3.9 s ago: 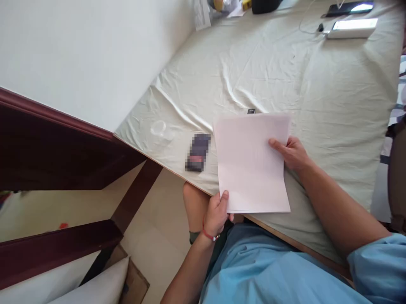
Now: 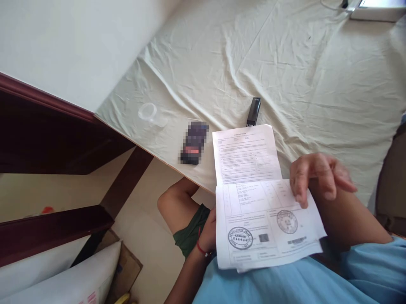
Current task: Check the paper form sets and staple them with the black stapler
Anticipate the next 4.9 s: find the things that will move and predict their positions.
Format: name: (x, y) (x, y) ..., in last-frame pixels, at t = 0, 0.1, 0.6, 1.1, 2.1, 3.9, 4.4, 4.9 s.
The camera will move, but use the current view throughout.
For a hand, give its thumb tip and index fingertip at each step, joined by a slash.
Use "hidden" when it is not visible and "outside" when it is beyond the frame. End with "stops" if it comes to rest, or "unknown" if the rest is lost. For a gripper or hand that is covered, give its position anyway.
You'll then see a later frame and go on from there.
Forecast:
stack of white paper forms: (252, 189) (252, 184) (250, 185) (249, 178) (254, 180) (249, 191) (250, 175) (251, 171)
left hand: (235, 211)/(236, 212) (236, 212)/(237, 210) (234, 208)/(229, 217) (229, 206)/(228, 220) (232, 210)/(231, 223) unknown
right hand: (348, 187)/(335, 195) (317, 154)/(305, 159) (298, 191)/(273, 192) (282, 127)/(280, 127) (280, 130)/(283, 132) (326, 274)/(332, 294) (271, 120)/(272, 123) (266, 128)/(266, 125)

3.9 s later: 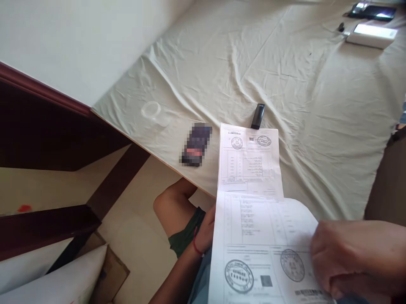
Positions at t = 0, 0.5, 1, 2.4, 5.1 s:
stack of white paper forms: (252, 196) (253, 179) (253, 176) (253, 180) (255, 189)
right hand: (329, 279)/(336, 299) (274, 128)/(275, 130) (269, 135)/(269, 131) (272, 141)/(278, 143) (279, 186)/(268, 191)

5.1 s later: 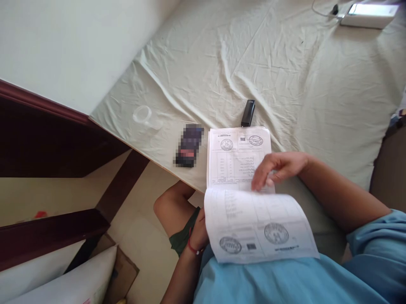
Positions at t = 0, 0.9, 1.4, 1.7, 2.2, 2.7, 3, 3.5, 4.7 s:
stack of white paper forms: (244, 187) (245, 178) (244, 177) (244, 176) (244, 175) (246, 186) (243, 179) stops
right hand: (268, 184)/(257, 189) (263, 130)/(269, 131) (265, 128)/(267, 133) (264, 128)/(266, 134) (268, 133)/(270, 137) (325, 184)/(308, 194) (284, 174)/(266, 178) (288, 180)/(271, 188) (283, 181)/(266, 187)

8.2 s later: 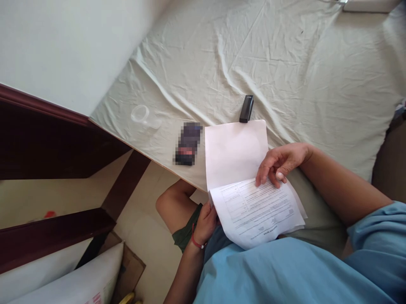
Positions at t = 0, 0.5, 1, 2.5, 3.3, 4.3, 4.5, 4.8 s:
stack of white paper forms: (243, 180) (243, 180) (243, 179) (243, 179) (243, 180) (253, 193) (251, 197) (256, 203)
right hand: (281, 180)/(262, 184) (280, 180)/(261, 183) (279, 180)/(261, 184) (278, 180)/(260, 183) (278, 180)/(260, 183) (285, 153)/(265, 157) (284, 142)/(265, 147) (283, 142)/(265, 146)

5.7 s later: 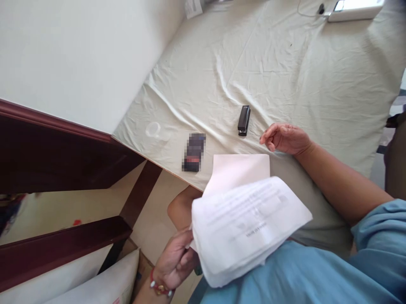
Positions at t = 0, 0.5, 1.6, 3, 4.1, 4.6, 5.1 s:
stack of white paper forms: (244, 213) (242, 205) (259, 174) (270, 189) (264, 187) (268, 191) (272, 192)
left hand: (206, 232)/(198, 244) (208, 230)/(209, 247) (228, 217)/(229, 231) (240, 174)/(251, 172) (238, 172)/(240, 167) (243, 173)/(245, 168) (244, 163)/(246, 165)
right hand: (279, 128)/(266, 137) (275, 113)/(272, 126) (271, 160)/(275, 163) (236, 156)/(234, 159) (272, 154)/(272, 160) (246, 145)/(239, 139) (248, 143)/(250, 148)

